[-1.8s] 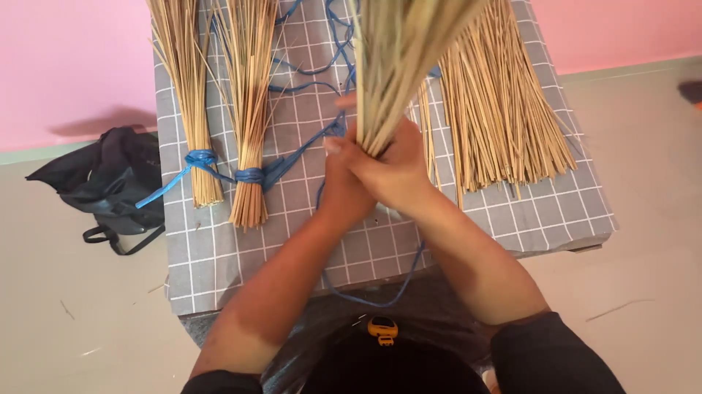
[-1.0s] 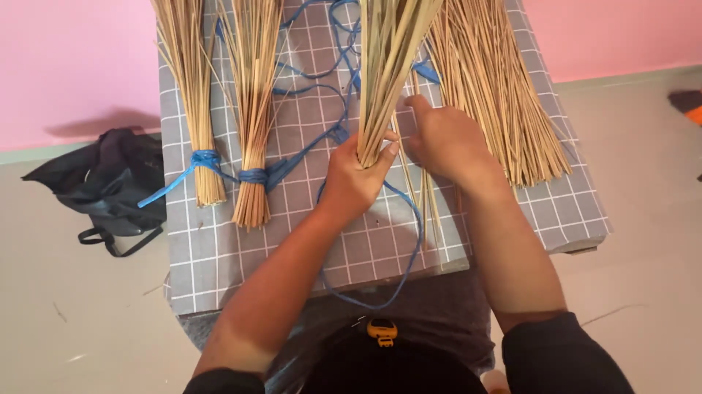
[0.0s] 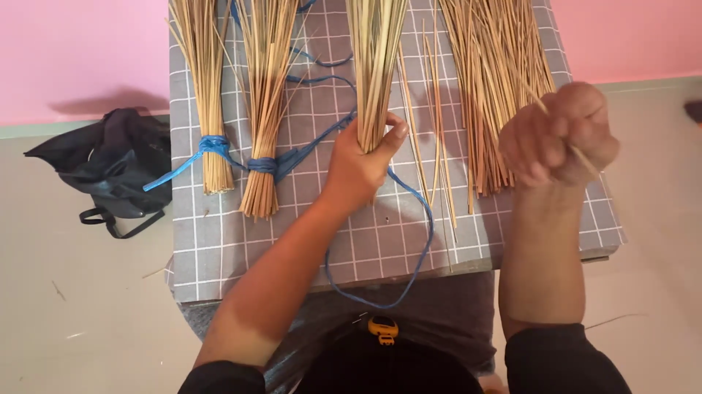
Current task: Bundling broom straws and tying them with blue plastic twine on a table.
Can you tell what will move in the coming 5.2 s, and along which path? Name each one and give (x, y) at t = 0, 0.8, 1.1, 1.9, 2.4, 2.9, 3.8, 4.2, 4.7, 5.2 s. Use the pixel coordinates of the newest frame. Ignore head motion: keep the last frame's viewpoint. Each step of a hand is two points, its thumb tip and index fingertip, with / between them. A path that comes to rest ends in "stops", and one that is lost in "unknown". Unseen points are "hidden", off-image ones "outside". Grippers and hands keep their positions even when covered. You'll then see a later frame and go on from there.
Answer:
untied bundle of broom straws: (375, 66) (420, 76) (480, 93) (451, 76) (439, 71) (383, 66) (379, 66) (419, 74) (499, 76) (377, 56)
small bunch of broom straws: hidden hidden hidden hidden (474, 120) (490, 117) (440, 92) hidden hidden hidden
left hand: (404, 126)/(398, 135) (429, 170)/(420, 161) (444, 219)/(441, 188) (424, 171)/(416, 167) (414, 150)/(414, 146) (401, 144)/(405, 138) (407, 145)/(413, 130) (420, 171)/(417, 157) (427, 192)/(414, 170) (398, 140)/(390, 124)
right hand: (566, 123)/(557, 126) (432, 102)/(440, 92) (425, 160)/(428, 82) (490, 118)/(428, 99) (468, 119)/(477, 103) (492, 109)/(476, 118) (418, 112)/(504, 32) (417, 132)/(450, 69) (379, 149)/(378, 110) (467, 77)/(464, 78)

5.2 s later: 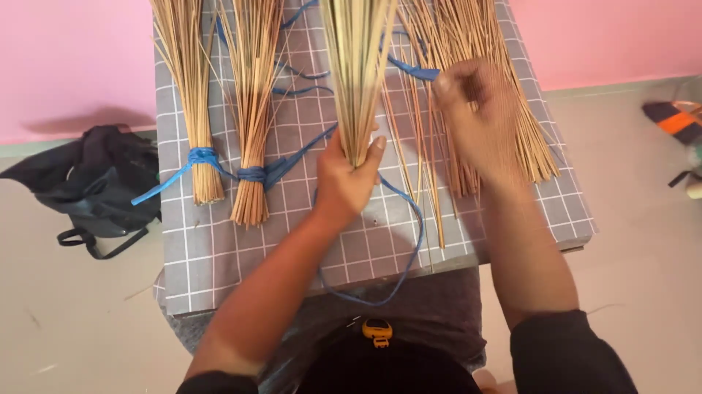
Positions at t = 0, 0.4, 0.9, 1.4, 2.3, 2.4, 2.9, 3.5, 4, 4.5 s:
untied bundle of broom straws: (359, 68) (384, 75) (364, 66) (351, 71) (384, 73) (372, 72) (415, 67) (385, 74) (383, 73) (344, 71)
few broom straws: hidden hidden (487, 94) (416, 92) hidden hidden hidden hidden hidden hidden
left hand: (383, 144)/(374, 130) (399, 145)/(378, 140) (392, 138)/(377, 133) (388, 142)/(389, 135) (409, 167)/(409, 157) (408, 170)/(405, 162) (405, 173)/(372, 125) (395, 148)/(388, 144) (392, 147)/(387, 145) (382, 137)/(378, 134)
right hand: (441, 84)/(439, 85) (452, 122)/(453, 95) (480, 93)/(467, 75) (413, 100)/(405, 100) (462, 32)/outside (432, 69)/(432, 16) (341, 143)/(355, 100) (443, 128)/(442, 103) (438, 127)/(434, 118) (477, 93)/(489, 75)

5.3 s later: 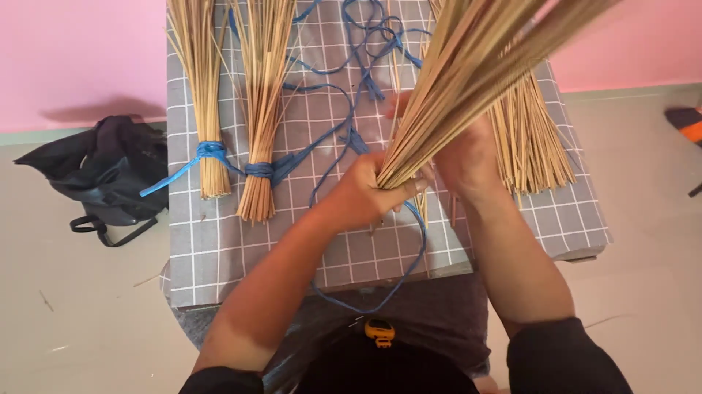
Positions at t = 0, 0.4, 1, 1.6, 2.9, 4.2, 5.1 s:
untied bundle of broom straws: (455, 90) (463, 77) (440, 79) (461, 79) (370, 72) (363, 74) (458, 84)
left hand: (427, 186)/(420, 185) (415, 190)/(412, 166) (408, 159)/(385, 129) (393, 176)/(387, 170) (402, 147)/(393, 145) (401, 147)/(385, 147) (412, 183)/(405, 160)
right hand: (413, 117)/(423, 86) (366, 147)/(368, 111) (336, 157)/(357, 98) (354, 133)/(376, 79) (461, 124)/(460, 96) (449, 97)/(450, 84) (364, 149)/(396, 72)

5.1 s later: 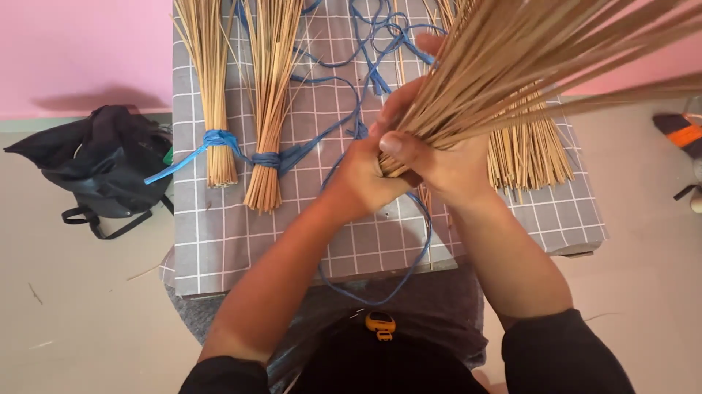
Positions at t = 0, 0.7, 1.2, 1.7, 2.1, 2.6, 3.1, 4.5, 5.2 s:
untied bundle of broom straws: (472, 77) (463, 73) (404, 69) (392, 73) (395, 75) (389, 71) (361, 58) (381, 71) (374, 70)
few broom straws: hidden hidden hidden hidden (526, 111) (578, 104) (459, 79) (421, 96) (418, 97)
left hand: (420, 175)/(413, 153) (408, 169)/(406, 158) (412, 160)/(412, 150) (406, 157)/(403, 146) (407, 159)/(405, 146) (406, 154)/(403, 143) (400, 124)/(395, 135) (416, 142)/(401, 138) (404, 136)/(396, 132)
right hand: (381, 137)/(414, 62) (374, 107)/(391, 92) (525, 40)/(510, 18) (517, 115)/(530, 115) (519, 108)/(529, 114) (585, 114)/(577, 121) (460, 88)/(459, 88) (415, 104)/(423, 106) (413, 106)/(416, 106)

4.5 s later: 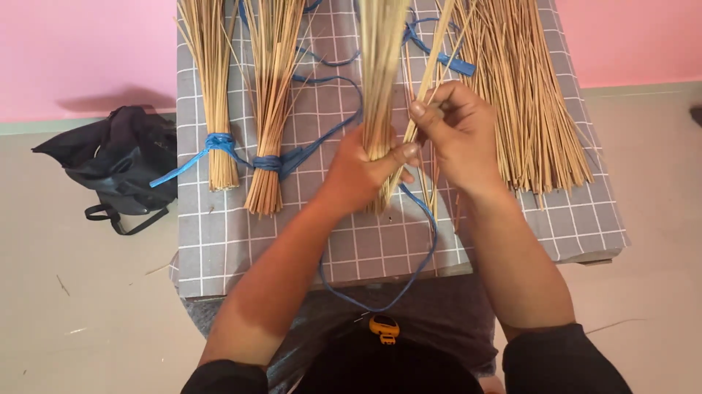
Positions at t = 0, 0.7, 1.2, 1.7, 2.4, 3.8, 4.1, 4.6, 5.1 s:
untied bundle of broom straws: (378, 71) (372, 70) (366, 70) (356, 70) (398, 71) (410, 60) (503, 65) (488, 66) (494, 65)
few broom straws: (422, 96) (419, 98) (422, 98) (421, 98) (410, 109) hidden hidden hidden hidden
left hand: (416, 145)/(402, 140) (405, 139)/(397, 134) (407, 137)/(403, 131) (414, 138)/(410, 133) (411, 156)/(412, 153) (417, 172)/(418, 158) (433, 199)/(425, 175) (411, 179)/(392, 112) (413, 174)/(393, 107)
right hand: (416, 105)/(425, 106) (414, 107)/(418, 107) (418, 104)/(419, 111) (418, 106)/(418, 112) (397, 117)/(399, 122) (426, 153)/(383, 65) (375, 177)/(387, 124) (364, 157)/(389, 120) (371, 139)/(397, 116)

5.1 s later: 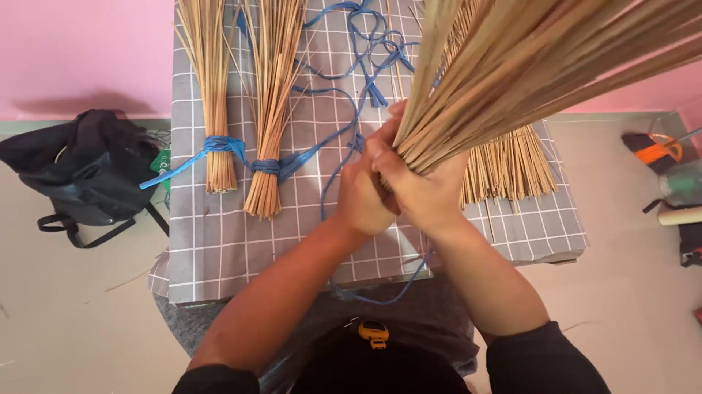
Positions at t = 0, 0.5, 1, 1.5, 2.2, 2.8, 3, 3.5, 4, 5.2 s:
untied bundle of broom straws: (488, 82) (497, 80) (401, 75) (375, 82) (382, 85) (404, 86) (396, 84) (393, 84) (386, 83) (474, 88)
left hand: (414, 176)/(398, 116) (412, 162)/(405, 139) (404, 148)/(399, 133) (404, 140)/(397, 141) (422, 155)/(410, 157) (422, 156)/(407, 153) (419, 154)/(401, 158) (415, 148)/(398, 156) (414, 151)/(391, 159) (430, 185)/(426, 176)
right hand: (379, 142)/(402, 123) (386, 133)/(404, 116) (487, 103)/(508, 120) (501, 123)/(499, 131) (453, 129)/(454, 123) (479, 103)/(488, 112) (478, 134)/(489, 137) (484, 124)/(487, 129) (491, 105)/(497, 115) (423, 148)/(413, 101)

